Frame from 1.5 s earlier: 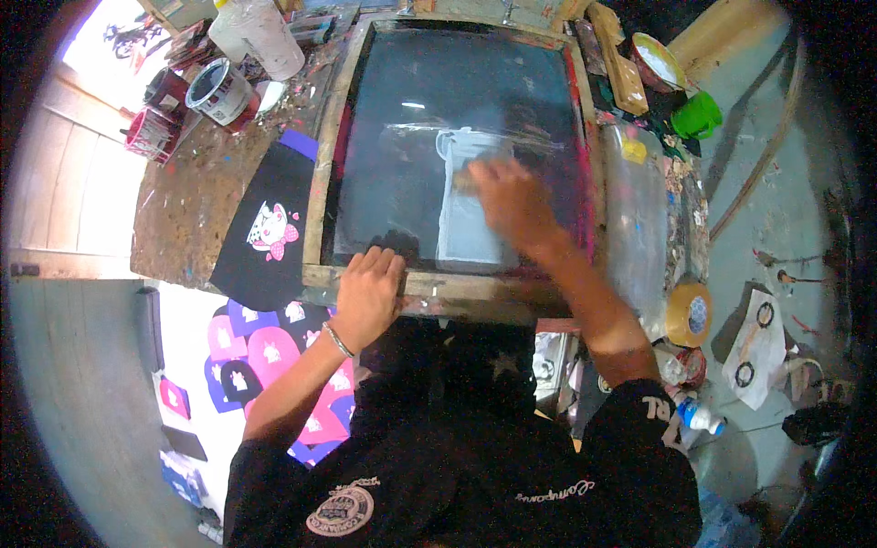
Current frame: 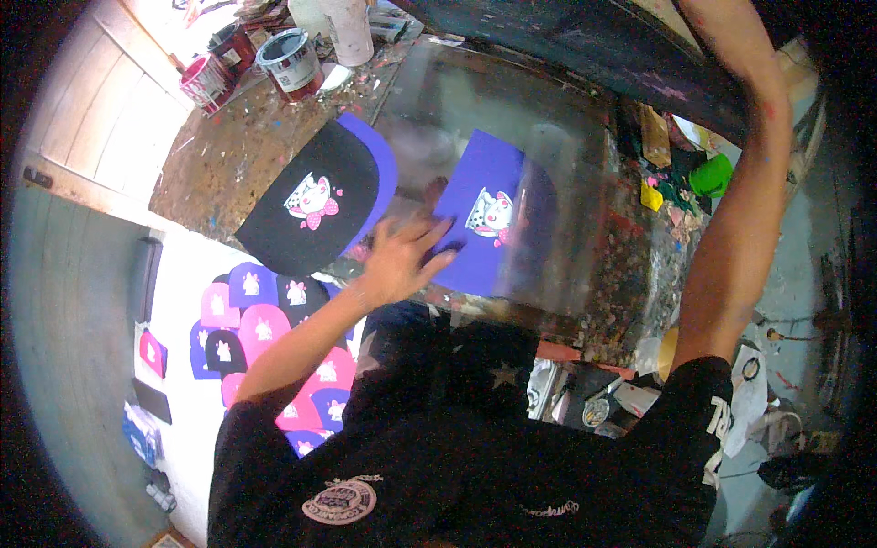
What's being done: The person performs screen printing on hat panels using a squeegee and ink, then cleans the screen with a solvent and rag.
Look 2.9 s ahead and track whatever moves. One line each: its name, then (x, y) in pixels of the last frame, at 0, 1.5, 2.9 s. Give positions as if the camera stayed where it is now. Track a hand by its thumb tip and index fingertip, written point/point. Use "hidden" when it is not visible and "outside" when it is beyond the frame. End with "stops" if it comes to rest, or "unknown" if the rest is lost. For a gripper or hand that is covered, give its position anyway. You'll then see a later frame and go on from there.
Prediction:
wooden screen printing frame: (603, 48) (561, 28) hidden
purple hat panel: (486, 214) (499, 207) (311, 397)
left hand: (449, 263)/(452, 225) (477, 221)/(473, 216) (319, 430)/(319, 426)

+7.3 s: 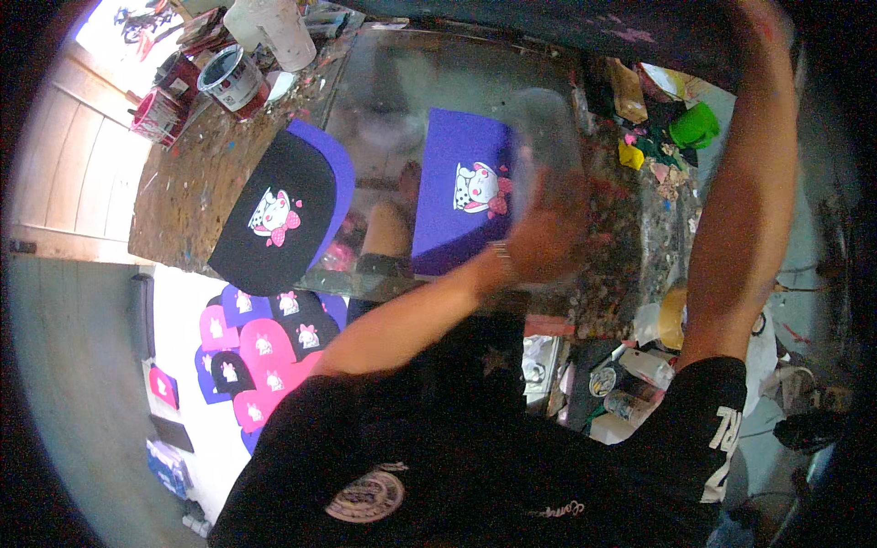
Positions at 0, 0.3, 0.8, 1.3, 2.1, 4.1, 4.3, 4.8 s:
wooden screen printing frame: (575, 25) (477, 85) (465, 155) (464, 154) (461, 150) (457, 1) outside outside
small wooden squeegee: hidden hidden (481, 196) (480, 138) (485, 130) hidden hidden hidden
purple hat panel: (469, 190) (469, 190) hidden hidden hidden (375, 283) (337, 330) (346, 470)
clear plastic sheet: (548, 164) (581, 182) (635, 215) stops
left hand: (578, 236)/(578, 186) (454, 194)/(430, 125) (406, 282)/(402, 250) (410, 284)/(404, 255) (413, 287)/(405, 258) (348, 315)/(351, 311) (314, 376)/(313, 371) (377, 470)/(380, 475)
right hand: outside (532, 71)/(570, 43) (489, 212)/(490, 189) (494, 138)/(484, 125) (496, 134)/(491, 115) outside unknown

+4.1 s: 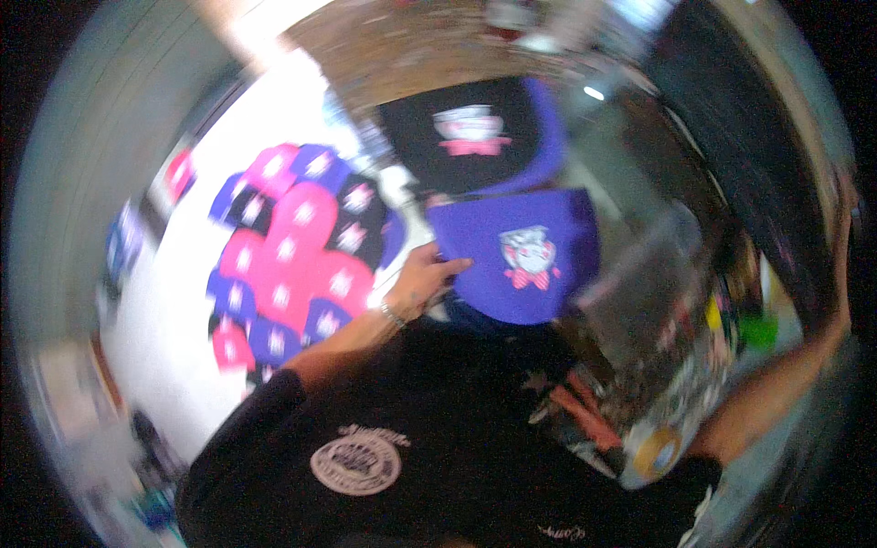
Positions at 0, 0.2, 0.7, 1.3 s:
wooden screen printing frame: (740, 151) (745, 153) (760, 158) (779, 215)
purple hat panel: (518, 255) (445, 259) (282, 364) (259, 360)
left hand: (469, 258)/(468, 256) (378, 277)/(378, 271) (307, 387)/(305, 393) (321, 350)/(321, 357)

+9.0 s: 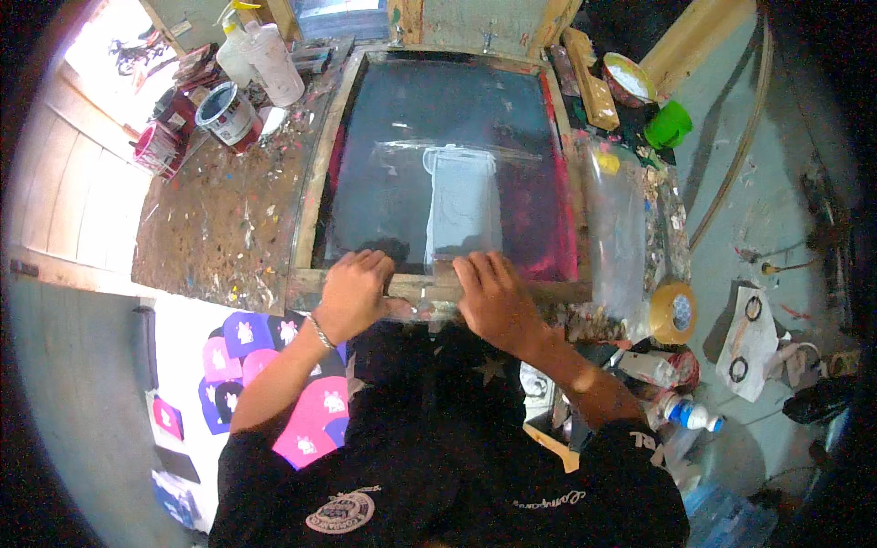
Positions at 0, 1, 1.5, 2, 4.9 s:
wooden screen printing frame: (445, 171) (492, 35) (484, 3) outside hidden
black hat panel: hidden (388, 225) (335, 276) (326, 426) hidden
purple hat panel: (450, 228) (450, 228) (450, 228) (450, 228) (462, 212)
left hand: (402, 301)/(384, 274) (341, 301)/(334, 267) (312, 322)/(323, 335) (357, 451)/(358, 450) (411, 274)/(413, 211)
right hand: (462, 291)/(461, 263) outside unknown

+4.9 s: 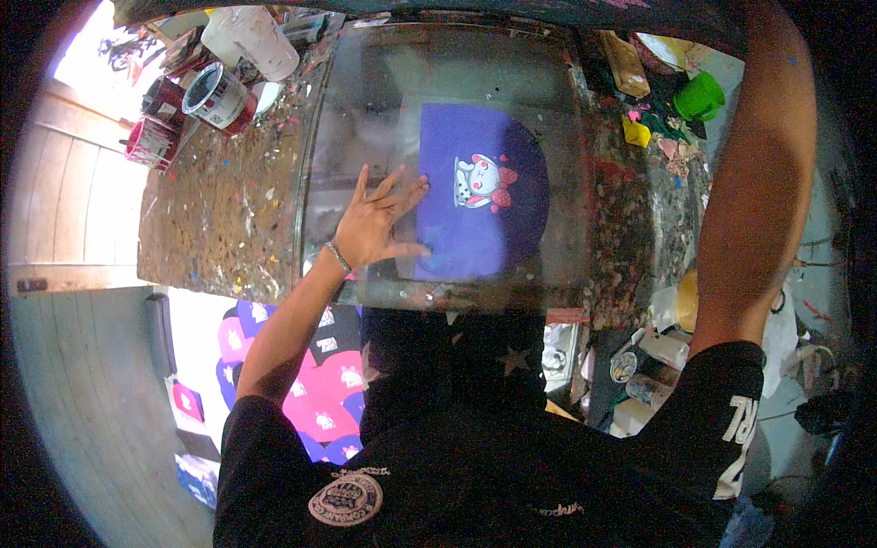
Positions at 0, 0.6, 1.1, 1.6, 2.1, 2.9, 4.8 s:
wooden screen printing frame: hidden hidden (419, 11) (457, 146) (453, 145) (459, 151) hidden
small wooden squeegee: hidden hidden hidden (476, 218) (475, 180) (473, 242) hidden
purple hat panel: (480, 188) (478, 187) hidden hidden hidden hidden (317, 430)
left hand: (425, 254)/(425, 185) (423, 248)/(422, 180) (635, 226)/(574, 39) (414, 292)/(399, 259) (417, 288)/(405, 262) (419, 292)/(404, 264) (339, 448)/(339, 444)

